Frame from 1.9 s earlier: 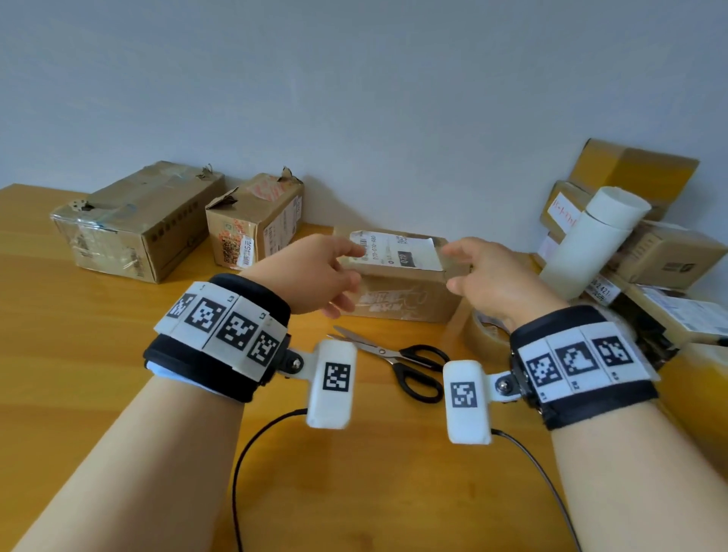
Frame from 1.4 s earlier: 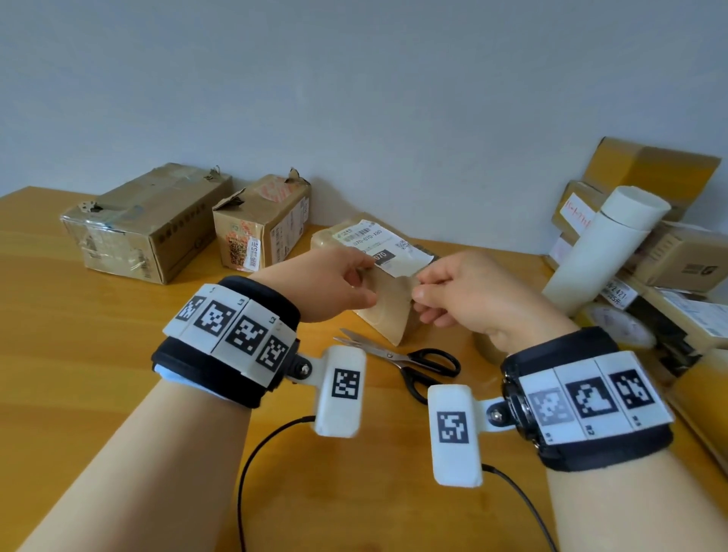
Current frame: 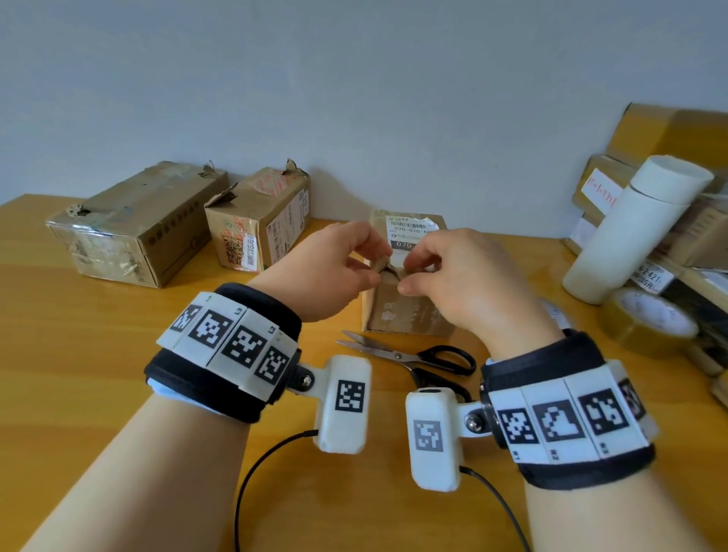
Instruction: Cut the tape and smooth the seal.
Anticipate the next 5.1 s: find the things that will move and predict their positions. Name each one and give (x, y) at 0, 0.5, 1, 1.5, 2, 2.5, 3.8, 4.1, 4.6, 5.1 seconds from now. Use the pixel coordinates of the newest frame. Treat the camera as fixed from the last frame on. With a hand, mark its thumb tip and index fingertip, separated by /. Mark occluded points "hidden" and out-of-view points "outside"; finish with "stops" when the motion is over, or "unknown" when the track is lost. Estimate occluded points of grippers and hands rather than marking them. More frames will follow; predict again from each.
small cardboard box with white shipping label: (406, 277) (403, 279) (399, 280) (393, 283) (394, 281) (395, 279) (388, 265) (383, 263) (351, 280) (351, 279)
left hand: (380, 272)/(394, 252) (376, 270)/(388, 253) (378, 268)/(404, 256) (385, 281)/(397, 280) (387, 281)/(390, 270) (389, 284)/(387, 280) (383, 280)/(403, 224) (363, 284)/(369, 199) (388, 291)/(424, 251) (376, 285)/(421, 264)
right hand: (397, 279)/(402, 258) (386, 264)/(405, 268) (394, 262)/(410, 268) (399, 262)/(401, 268) (395, 268)/(395, 267) (394, 266)/(391, 270) (431, 254)/(419, 250) (399, 284)/(403, 251) (420, 279)/(410, 263) (425, 288)/(410, 264)

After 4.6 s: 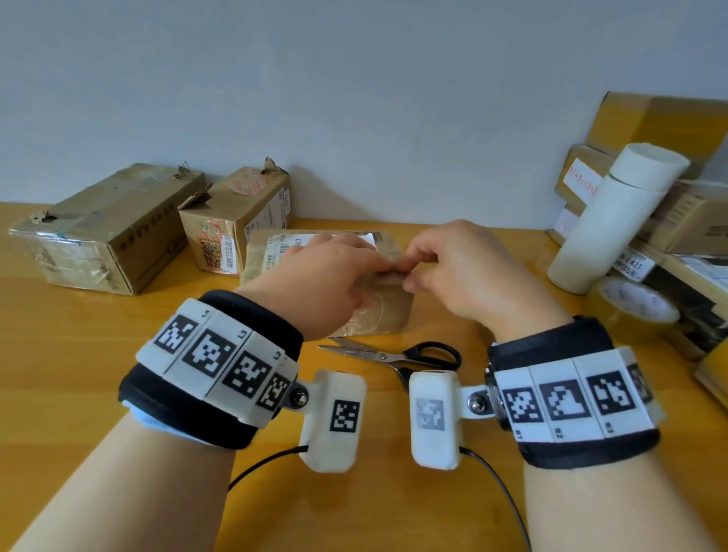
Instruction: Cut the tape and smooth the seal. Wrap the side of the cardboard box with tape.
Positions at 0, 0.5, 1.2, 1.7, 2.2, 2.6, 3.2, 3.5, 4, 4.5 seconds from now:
brown packing tape roll: hidden hidden (509, 320) (462, 278) (422, 275) (468, 300) (475, 308) (482, 307) (479, 309) (470, 316)
left hand: (369, 289)/(405, 247) (357, 284)/(402, 260) (363, 270)/(383, 213) (411, 231)/(422, 197) (383, 203)/(385, 211) (369, 171)/(375, 186) (364, 224)/(364, 178) (375, 281)/(375, 233) (350, 281)/(373, 244) (377, 284)/(410, 257)
right hand: (401, 276)/(391, 260) (407, 284)/(392, 261) (518, 353)/(511, 327) (441, 260)/(446, 266) (400, 234)/(420, 266) (396, 224)/(413, 236) (423, 239)/(429, 261) (438, 232)/(440, 256) (431, 237)/(435, 263) (420, 239)/(424, 267)

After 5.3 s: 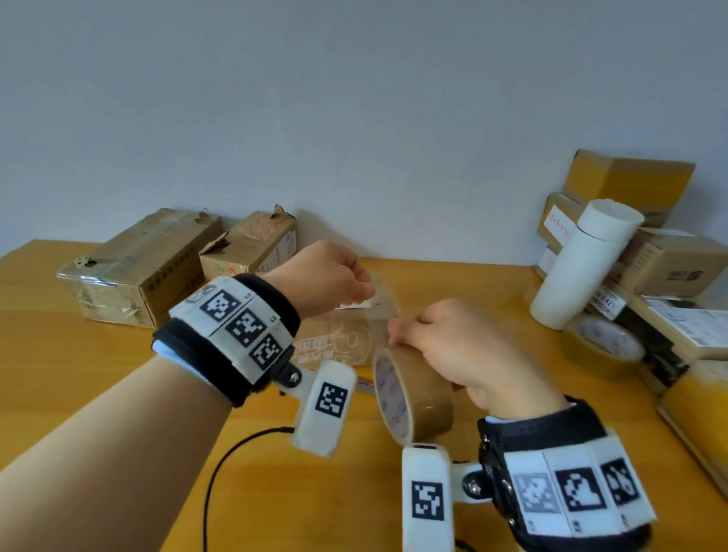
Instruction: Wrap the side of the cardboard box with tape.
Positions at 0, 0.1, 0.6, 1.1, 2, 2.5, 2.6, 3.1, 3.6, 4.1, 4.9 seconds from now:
small cardboard box with white shipping label: (336, 324) (336, 324) (336, 324) (336, 324) (336, 324) (336, 324) (336, 324) (334, 326) (336, 327) (338, 338) (341, 343)
brown packing tape roll: (413, 394) (413, 394) (395, 375) (398, 376) (403, 377) (401, 375) (401, 375) (401, 375) (398, 374) (379, 371) (388, 384)
left hand: (372, 284)/(366, 291) (376, 288)/(364, 296) (380, 281)/(364, 285) (382, 282)/(363, 289) (380, 289)/(359, 289) (380, 291)/(356, 293) (381, 292)/(352, 288) (371, 292)/(380, 295) (381, 307)/(389, 293) (394, 315)/(387, 295) (391, 330)/(388, 298)
right hand: (383, 318)/(389, 351) (385, 320)/(392, 348) (385, 314)/(386, 333) (389, 319)/(389, 330) (389, 319)/(394, 328) (388, 306)/(388, 331) (388, 311)/(391, 332) (383, 310)/(388, 331) (376, 319)/(403, 327) (387, 319)/(394, 343) (381, 343)/(378, 352)

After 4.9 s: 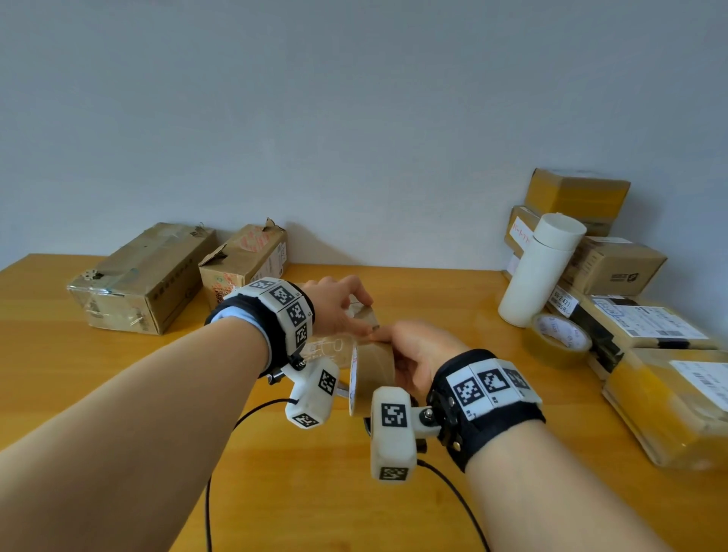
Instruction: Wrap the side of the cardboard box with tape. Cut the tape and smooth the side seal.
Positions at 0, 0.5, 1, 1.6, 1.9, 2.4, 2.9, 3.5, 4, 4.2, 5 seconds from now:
small cardboard box with white shipping label: (330, 341) (325, 336) (310, 317) (306, 315) (308, 307) stops
brown packing tape roll: (372, 377) (370, 371) (346, 373) (346, 373) (339, 368) (323, 356) (316, 362) (313, 366) (312, 368) (312, 368) (308, 363)
black-handled scissors: (344, 389) (344, 389) (344, 389) (362, 429) (362, 422) (432, 407) (428, 410) (389, 388) (373, 372) stops
left hand: (374, 330)/(371, 302) (347, 343)/(369, 304) (313, 317)/(358, 295) (348, 301)/(340, 309) (363, 347)/(339, 298) (346, 357)/(331, 300) (315, 331)/(322, 302) (319, 338)/(325, 299) (318, 338)/(325, 298) (317, 337)/(325, 298) (307, 337)/(323, 302)
right hand: (365, 341)/(362, 350) (364, 342)/(362, 349) (380, 361)/(383, 375) (392, 389)/(393, 377) (385, 409)/(378, 383) (431, 406)/(430, 394) (402, 391)/(406, 389) (381, 375)/(392, 377) (369, 368)/(381, 363) (367, 371)/(380, 365) (380, 371)/(377, 360)

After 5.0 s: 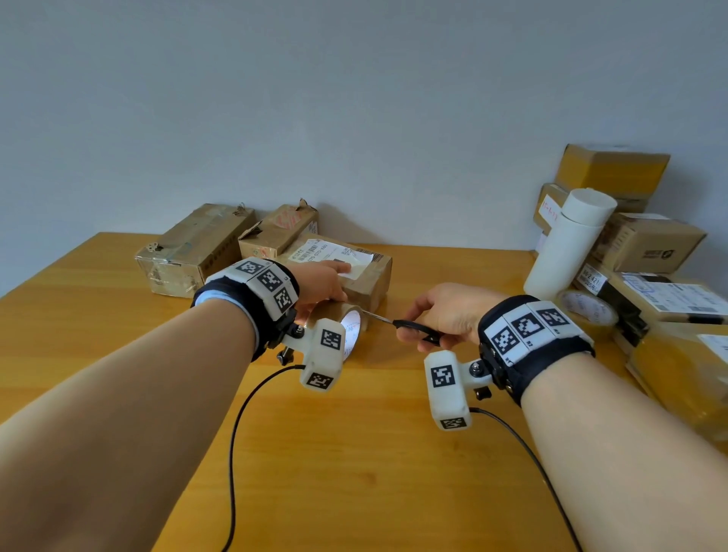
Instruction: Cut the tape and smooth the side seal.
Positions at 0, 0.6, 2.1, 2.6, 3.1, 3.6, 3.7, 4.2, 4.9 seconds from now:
small cardboard box with white shipping label: (337, 273) (331, 273) (320, 282) stops
brown packing tape roll: (339, 328) (332, 328) (324, 344) (324, 342) (337, 342) (348, 341) (351, 342) (355, 321) (376, 319)
black-handled scissors: (395, 322) (388, 325) (380, 300) (435, 302) (430, 355) stops
left hand: (338, 304)/(353, 273) (333, 308)/(349, 273) (313, 317)/(323, 312) (315, 316)/(326, 294) (328, 319)/(346, 288) (351, 318)/(365, 278) (355, 319)/(366, 277) (370, 307)/(377, 274) (385, 305)/(382, 237)
right hand: (405, 335)/(402, 325) (395, 336)/(393, 329) (401, 314)/(383, 289) (437, 312)/(450, 307) (439, 347)/(447, 353) (363, 303)/(368, 315) (368, 302)/(373, 316) (382, 285)/(382, 297) (399, 304)/(398, 312)

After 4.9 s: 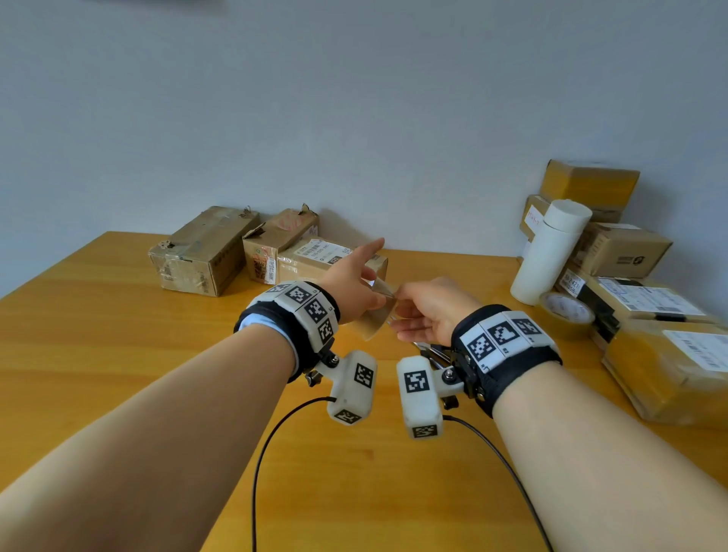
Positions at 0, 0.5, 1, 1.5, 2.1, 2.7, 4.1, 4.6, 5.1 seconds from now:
small cardboard box with white shipping label: (328, 267) (328, 267) (337, 272) (340, 276) (339, 279) (346, 280) (338, 273) (333, 276) (326, 282)
brown packing tape roll: (375, 311) (414, 291) (437, 296) (460, 300) (460, 300) hidden hidden hidden hidden
left hand: (383, 299)/(381, 238) (368, 292)/(367, 258) (319, 271)/(349, 247) (350, 277)/(358, 265) (375, 296)/(362, 273) (384, 277)/(362, 272) (376, 295)/(372, 278) (364, 277)/(366, 259) (328, 273)/(324, 277)
right hand: (396, 298)/(395, 305) (418, 280)/(421, 288) (458, 299)/(457, 278) (371, 282)/(376, 262) (375, 287)/(375, 270) (379, 292)/(375, 270) (398, 284)/(383, 263) (386, 289)/(389, 289) (352, 323)/(371, 266)

